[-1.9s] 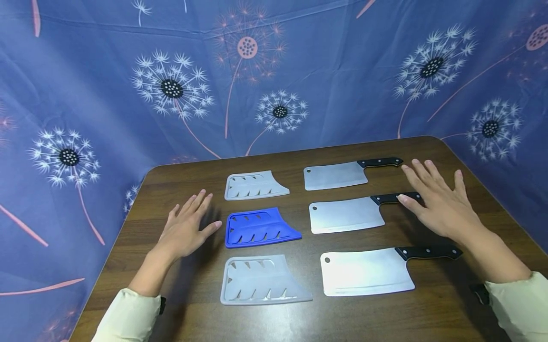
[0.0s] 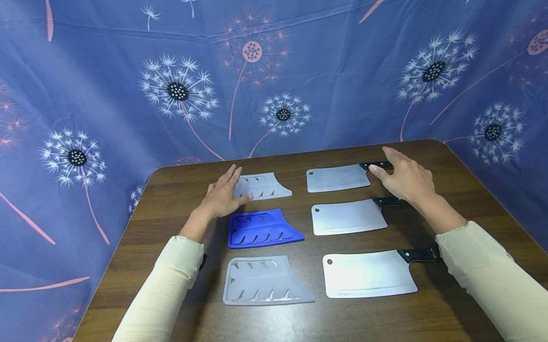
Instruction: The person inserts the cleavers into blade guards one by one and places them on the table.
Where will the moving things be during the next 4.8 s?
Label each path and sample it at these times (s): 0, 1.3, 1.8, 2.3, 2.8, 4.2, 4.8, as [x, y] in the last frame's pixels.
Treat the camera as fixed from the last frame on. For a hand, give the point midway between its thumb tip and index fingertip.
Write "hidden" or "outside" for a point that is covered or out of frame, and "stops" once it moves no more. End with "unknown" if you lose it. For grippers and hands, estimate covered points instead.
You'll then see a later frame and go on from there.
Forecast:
left hand: [251, 181] [247, 183] [247, 186] [251, 186] [251, 187] [257, 190] [258, 190]
right hand: [385, 155] [383, 158] [381, 160] [379, 163] [381, 162] [380, 166] [380, 168]

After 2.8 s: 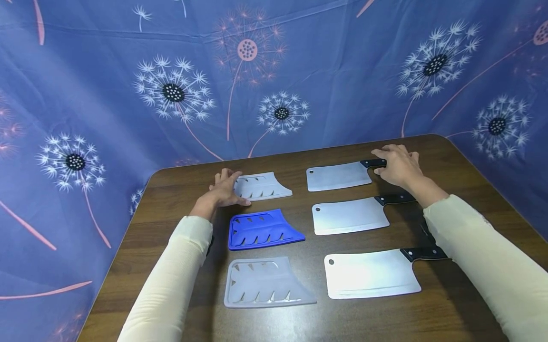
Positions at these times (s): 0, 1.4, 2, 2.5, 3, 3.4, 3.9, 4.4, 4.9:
translucent white blade guard: [257, 187] [258, 187] [259, 188] [259, 190] [259, 192] [258, 191] [258, 178] [259, 171] [259, 164]
steel cleaver with black handle: [348, 175] [349, 176] [349, 175] [343, 170] [343, 172] [344, 173] [355, 158] [359, 146] [360, 140]
left hand: [250, 187] [256, 190] [257, 190] [259, 192] [258, 194] [257, 193] [256, 181] [255, 173] [253, 166]
right hand: [382, 160] [381, 163] [381, 166] [381, 166] [383, 168] [385, 166] [402, 154] [413, 140] [417, 132]

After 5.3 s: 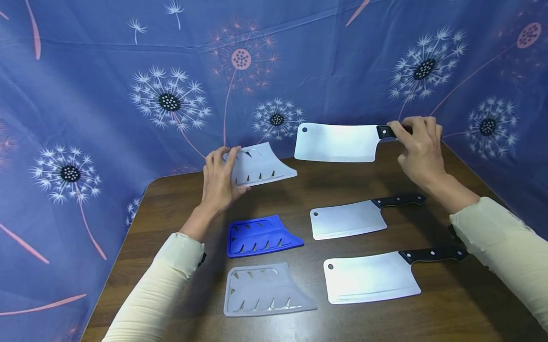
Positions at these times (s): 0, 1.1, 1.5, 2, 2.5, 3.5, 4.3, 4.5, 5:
translucent white blade guard: [253, 165] [251, 162] [251, 163] [252, 164] [253, 166] [259, 169] [268, 172] [270, 168] [279, 172]
steel cleaver with black handle: [351, 143] [347, 148] [349, 148] [348, 153] [345, 156] [332, 160] [324, 165] [315, 165] [298, 170]
left hand: [249, 169] [247, 166] [246, 166] [247, 166] [247, 168] [252, 170] [260, 173] [264, 170] [274, 173]
right hand: [407, 133] [402, 136] [405, 136] [402, 140] [397, 143] [380, 147] [370, 149] [363, 152] [340, 157]

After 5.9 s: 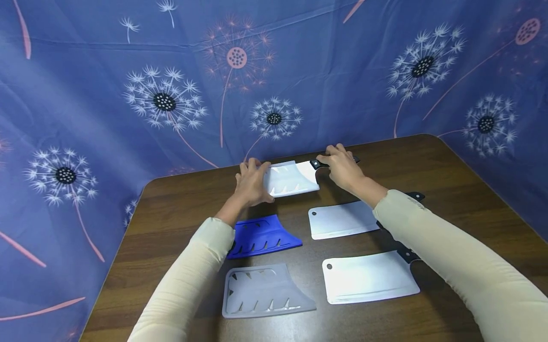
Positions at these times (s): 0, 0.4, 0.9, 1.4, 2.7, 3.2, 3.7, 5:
blue blade guard: [259, 237] [259, 237] [259, 237] [259, 237] [259, 237] [260, 236] [261, 237] [259, 223]
steel cleaver with black handle: [356, 219] [356, 219] [356, 219] [356, 219] [356, 219] [356, 219] [357, 217] [353, 201]
left hand: [277, 182] [279, 190] [278, 192] [276, 191] [258, 227] [261, 240] [262, 240] [259, 226]
right hand: [331, 161] [330, 169] [328, 174] [326, 172] [387, 191] [396, 198] [392, 201] [401, 188]

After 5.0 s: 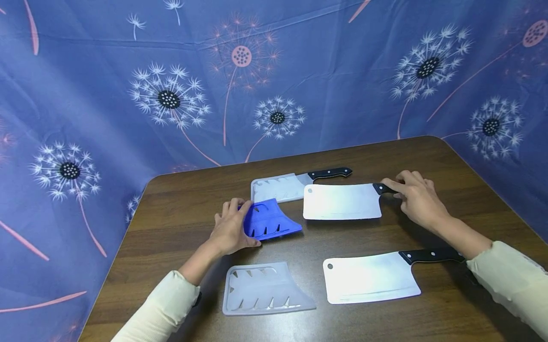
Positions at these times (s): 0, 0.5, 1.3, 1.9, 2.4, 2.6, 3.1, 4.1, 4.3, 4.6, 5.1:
blue blade guard: [261, 221] [257, 210] [254, 203] [255, 202] [255, 202] [255, 201] [256, 201] [262, 202] [261, 202] [260, 202] [263, 207]
steel cleaver with black handle: [355, 201] [356, 191] [354, 186] [351, 190] [353, 189] [352, 189] [353, 192] [337, 196] [335, 195] [333, 193] [329, 199]
left hand: [261, 224] [257, 213] [253, 206] unknown
right hand: [403, 189] [410, 182] [412, 176] [408, 180] [409, 179] [409, 179] [408, 180] [389, 182] [387, 181] [384, 179] [379, 179]

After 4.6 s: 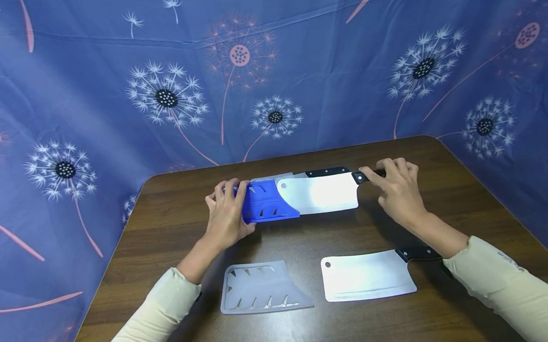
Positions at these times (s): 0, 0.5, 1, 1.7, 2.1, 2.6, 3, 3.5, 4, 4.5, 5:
blue blade guard: [258, 201] [261, 206] [264, 209] [263, 209] [265, 203] [273, 206] [283, 204] [284, 210] [285, 215] [285, 218] [287, 223]
steel cleaver with black handle: [331, 192] [328, 197] [325, 202] [324, 202] [323, 198] [315, 201] [302, 203] [301, 207] [302, 211] [302, 215] [303, 220]
left hand: [256, 204] [260, 207] [264, 210] [262, 210] [263, 205] [271, 207] [282, 206] [282, 211] [284, 216] [284, 220] [286, 226]
right hand: [381, 178] [376, 178] [372, 184] [370, 187] [371, 183] [359, 184] [344, 187] [342, 193] [341, 197] [339, 201] [338, 205]

